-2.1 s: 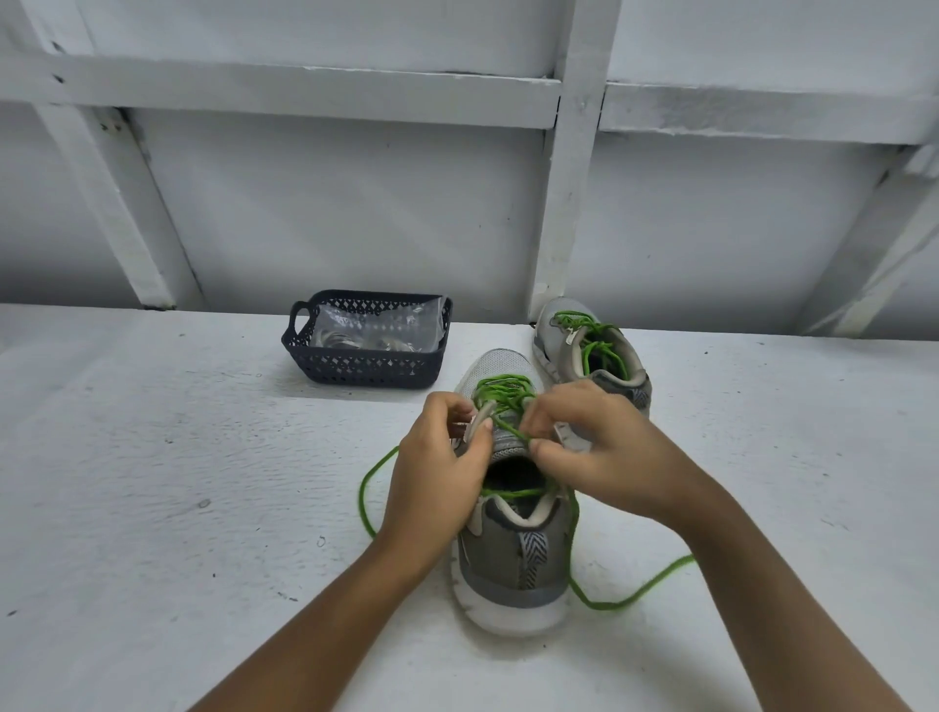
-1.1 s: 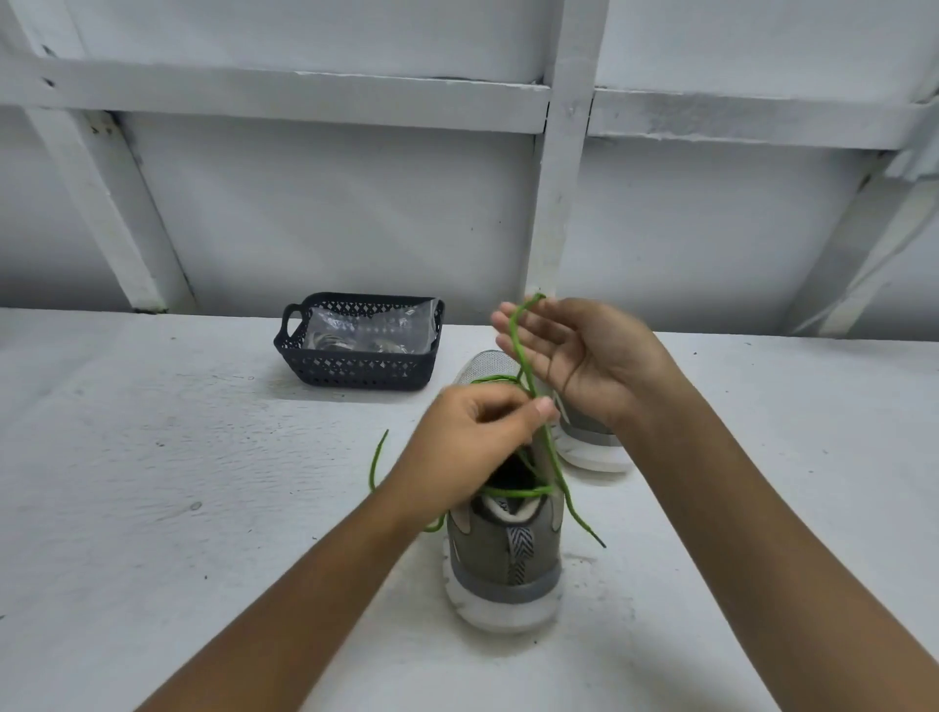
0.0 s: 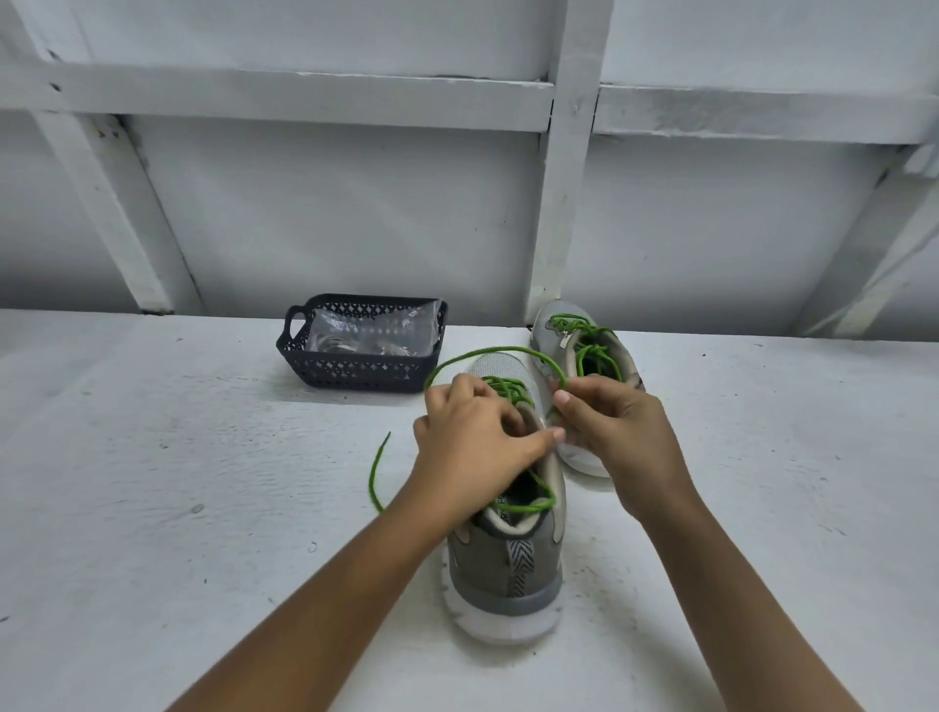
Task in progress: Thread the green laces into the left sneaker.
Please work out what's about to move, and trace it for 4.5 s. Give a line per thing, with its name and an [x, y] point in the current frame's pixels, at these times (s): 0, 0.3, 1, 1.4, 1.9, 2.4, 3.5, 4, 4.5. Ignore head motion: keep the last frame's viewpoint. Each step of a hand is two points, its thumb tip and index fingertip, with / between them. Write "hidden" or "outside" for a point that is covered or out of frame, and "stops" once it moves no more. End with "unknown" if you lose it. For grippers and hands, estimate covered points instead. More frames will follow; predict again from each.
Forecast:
green shoelace: [514, 393] [513, 394] [516, 398] [513, 402] [502, 417] [521, 415] [499, 436] [493, 433] [505, 441]
left hand: [563, 425]/[526, 439] [541, 427]/[528, 433] [529, 426]/[532, 424] [513, 423]/[510, 433] [320, 351]/[336, 345] [524, 418]/[519, 418] [488, 466]/[482, 486] [494, 454]/[491, 474] [501, 468]/[497, 484]
right hand: [554, 395]/[546, 388] [551, 410]/[547, 400] [545, 425]/[546, 427] [531, 428]/[536, 418] [532, 426]/[533, 419] [531, 427]/[535, 416] [527, 408]/[529, 406] [521, 452]/[493, 449] [592, 446]/[555, 471]

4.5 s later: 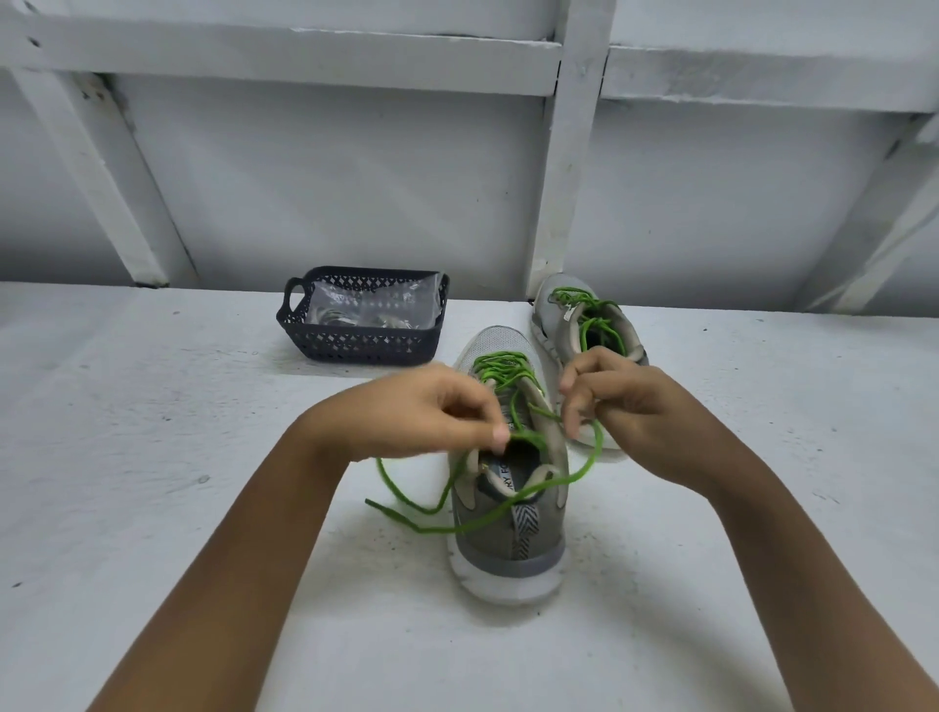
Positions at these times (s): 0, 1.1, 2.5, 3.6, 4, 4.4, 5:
green shoelace: [512, 411] [500, 373] [495, 377] [504, 387] [509, 397] [503, 388] [508, 401]
left hand: [508, 437]/[505, 452] [457, 384]/[482, 384] [475, 388]/[479, 402] [483, 405]/[456, 413] [480, 408]/[458, 408] [479, 408]/[465, 403] [481, 407]/[466, 397]
right hand: [598, 417]/[563, 440] [547, 228]/[529, 250] [493, 416]/[485, 405] [561, 364]/[555, 379] [560, 375]/[564, 392] [498, 402]/[506, 392] [569, 437]/[568, 463]

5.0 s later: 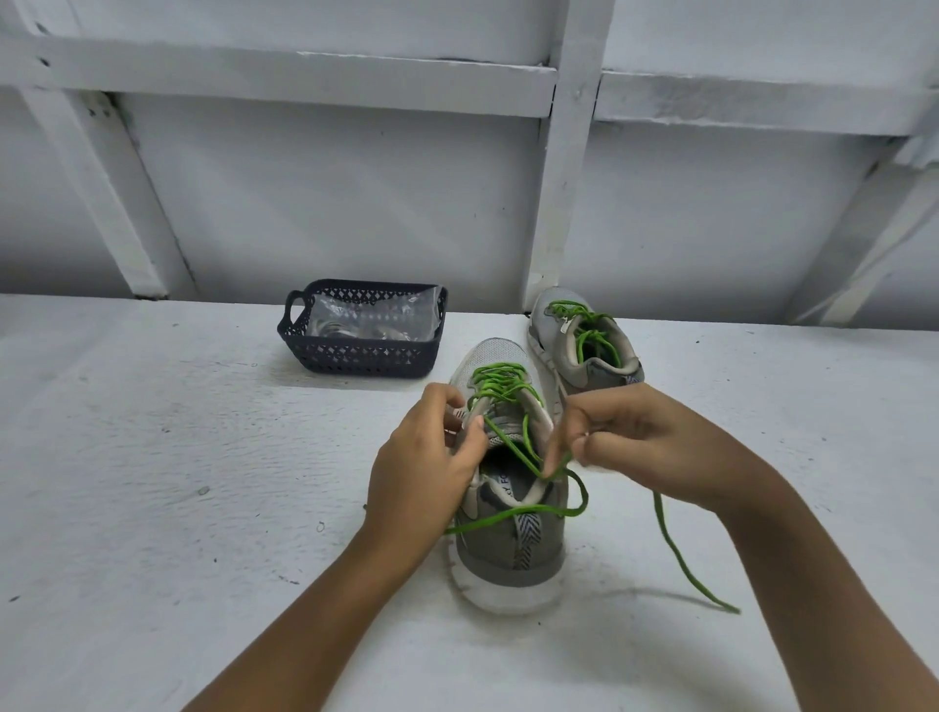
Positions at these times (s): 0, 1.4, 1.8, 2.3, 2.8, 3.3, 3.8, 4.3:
left hand: [481, 418]/[467, 408] [484, 391]/[490, 391] [475, 371]/[483, 382] [480, 379]/[484, 387] [483, 388]/[489, 393] [477, 371]/[483, 383] [486, 383]/[487, 385] [468, 369]/[477, 373]
right hand: [569, 446]/[569, 471] [526, 383]/[526, 392] [530, 367]/[532, 384] [530, 375]/[528, 393] [533, 382]/[519, 395] [527, 363]/[530, 391] [521, 379]/[518, 390] [538, 362]/[525, 380]

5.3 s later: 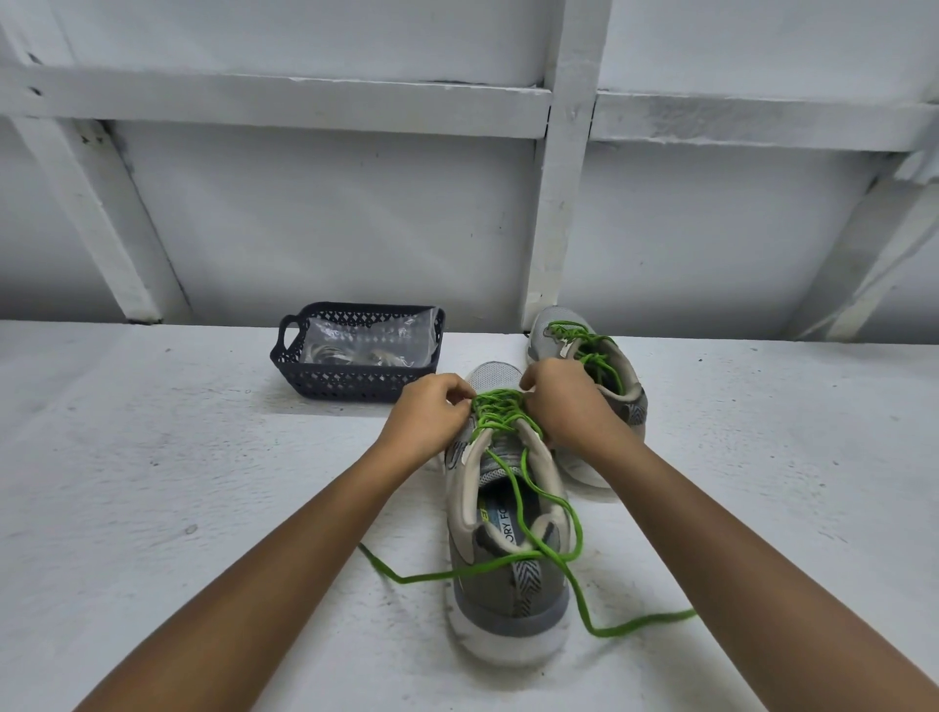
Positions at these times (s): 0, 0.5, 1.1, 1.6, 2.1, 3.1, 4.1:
green shoelace: [500, 423] [500, 421] [512, 448] [510, 443] [523, 442] [504, 443] [510, 423]
left hand: [467, 396]/[473, 394] [466, 385]/[468, 393] [538, 469]/[506, 493] [479, 418]/[493, 388] [517, 409]/[523, 420] [454, 418]/[412, 443] [504, 400]/[508, 396]
right hand: [537, 390]/[528, 385] [542, 381]/[530, 379] [523, 489]/[559, 479] [535, 407]/[522, 379] [533, 361]/[525, 373] [556, 445]/[540, 464] [512, 365]/[520, 374]

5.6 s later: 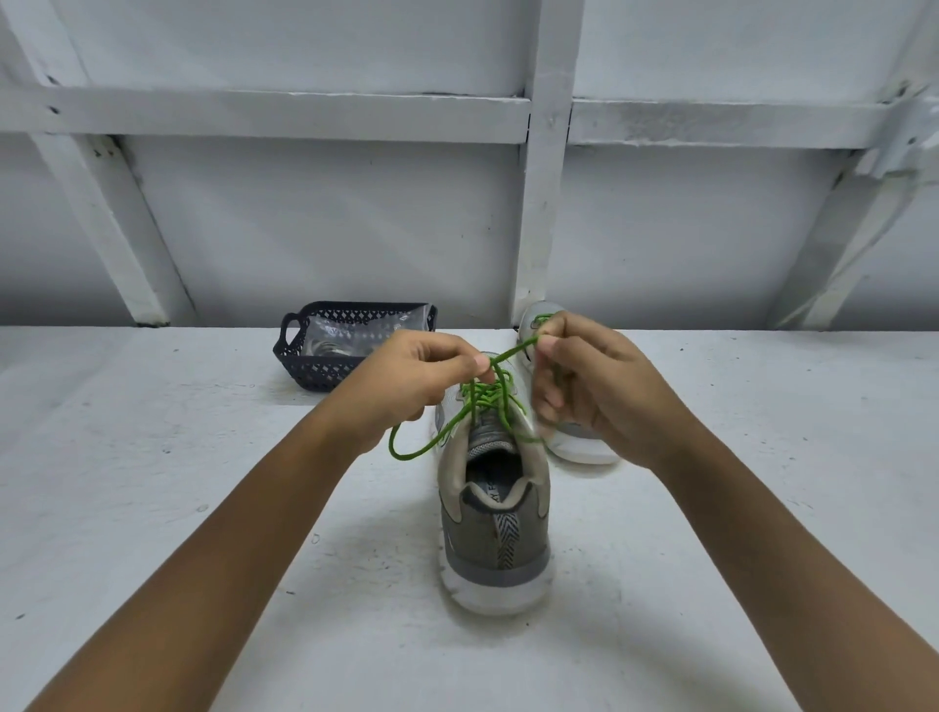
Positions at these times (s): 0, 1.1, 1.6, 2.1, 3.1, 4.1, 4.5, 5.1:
green shoelace: [487, 391] [486, 402] [506, 388] [494, 387] [492, 395] [489, 404] [488, 404] [489, 417]
left hand: [483, 357]/[495, 379] [423, 388]/[420, 405] [487, 386]/[516, 357] [503, 400]/[488, 348] [487, 381]/[503, 396] [422, 398]/[435, 410] [408, 395]/[415, 403] [495, 442]/[468, 480]
right hand: [534, 342]/[543, 360] [560, 391]/[550, 410] [527, 366]/[497, 359] [504, 396]/[492, 386] [511, 345]/[510, 405] [566, 416]/[556, 440] [565, 421]/[549, 435] [487, 432]/[502, 469]

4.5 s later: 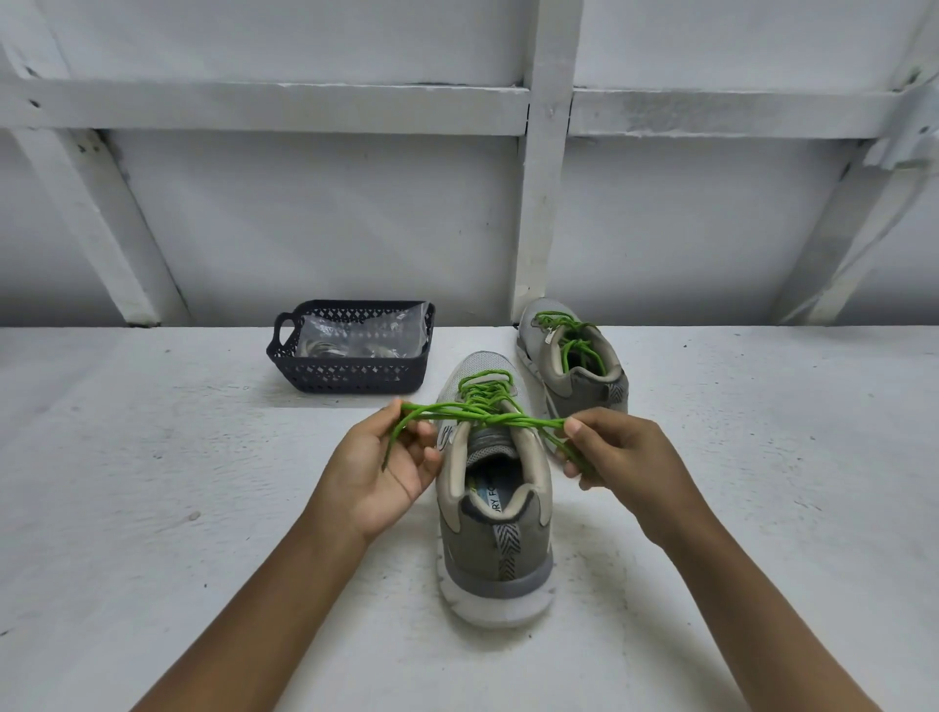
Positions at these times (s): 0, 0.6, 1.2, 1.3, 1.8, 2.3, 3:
gray sneaker with white sole: [493, 489] [493, 489] [493, 489] [493, 489] [489, 469] [482, 381] [486, 378]
green shoelace: [487, 408] [489, 423] [485, 427] [486, 420] stops
left hand: [405, 398]/[412, 408] [495, 449]/[468, 487] [438, 420]/[453, 425] [449, 430]/[451, 411] [467, 444]/[480, 398] [465, 353]/[486, 343] [531, 415]/[458, 357]
right hand: [567, 424]/[551, 439] [486, 437]/[503, 476] [485, 455]/[522, 485] [507, 420]/[518, 455] [464, 535]/[476, 472] [467, 393]/[480, 367] [552, 406]/[633, 359]

